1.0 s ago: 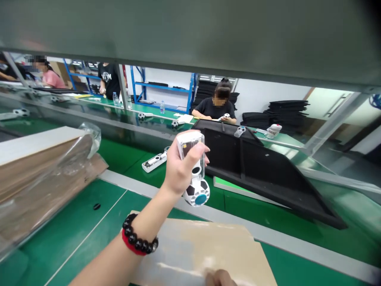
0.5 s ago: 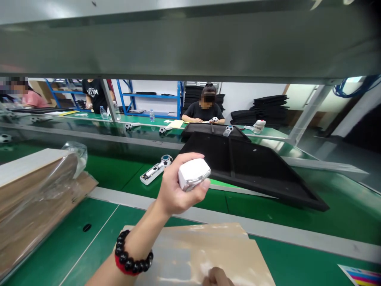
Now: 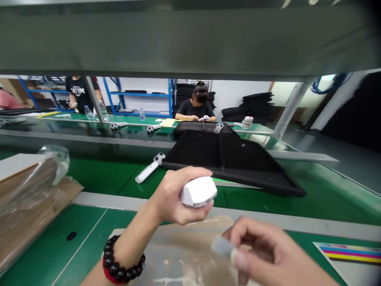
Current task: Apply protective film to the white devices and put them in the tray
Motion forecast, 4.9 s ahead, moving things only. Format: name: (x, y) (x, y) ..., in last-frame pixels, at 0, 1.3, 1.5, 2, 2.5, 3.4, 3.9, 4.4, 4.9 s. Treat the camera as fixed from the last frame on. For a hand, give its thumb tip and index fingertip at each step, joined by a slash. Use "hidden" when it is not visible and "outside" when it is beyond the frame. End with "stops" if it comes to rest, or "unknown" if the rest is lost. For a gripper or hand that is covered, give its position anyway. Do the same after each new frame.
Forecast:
white soccer-ball patterned device: (195, 192) (221, 231) (221, 231) (221, 231) (223, 226) (228, 161) stops
white soccer-ball patterned device: (150, 168) (150, 168) (150, 168) (150, 168) (150, 168) (150, 168) (182, 166) (165, 174) (171, 172)
small clear protective film: hidden (244, 242) (244, 241) (245, 241) (238, 236) hidden hidden hidden hidden
left hand: (210, 203)/(212, 178) (236, 245)/(251, 226) (237, 244)/(252, 224) (237, 243)/(251, 225) (245, 241)/(249, 198) (181, 182)/(179, 169) (190, 180)/(183, 167) (150, 154)/(153, 163) (186, 162)/(177, 158)

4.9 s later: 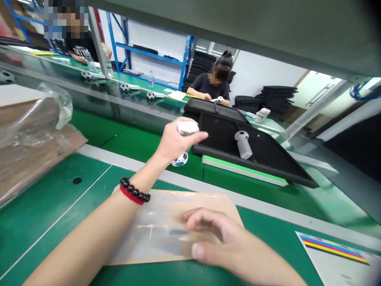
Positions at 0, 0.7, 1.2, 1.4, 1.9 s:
white soccer-ball patterned device: (184, 142) (227, 178) stops
left hand: (208, 134)/(194, 128) (267, 202)/(254, 188) (267, 204)/(255, 189) (268, 203)/(254, 189) (284, 213)/(281, 185)
right hand: (193, 242)/(191, 228) (260, 196)/(267, 206) (261, 195)/(268, 206) (260, 196)/(268, 207) (289, 187)/(271, 177)

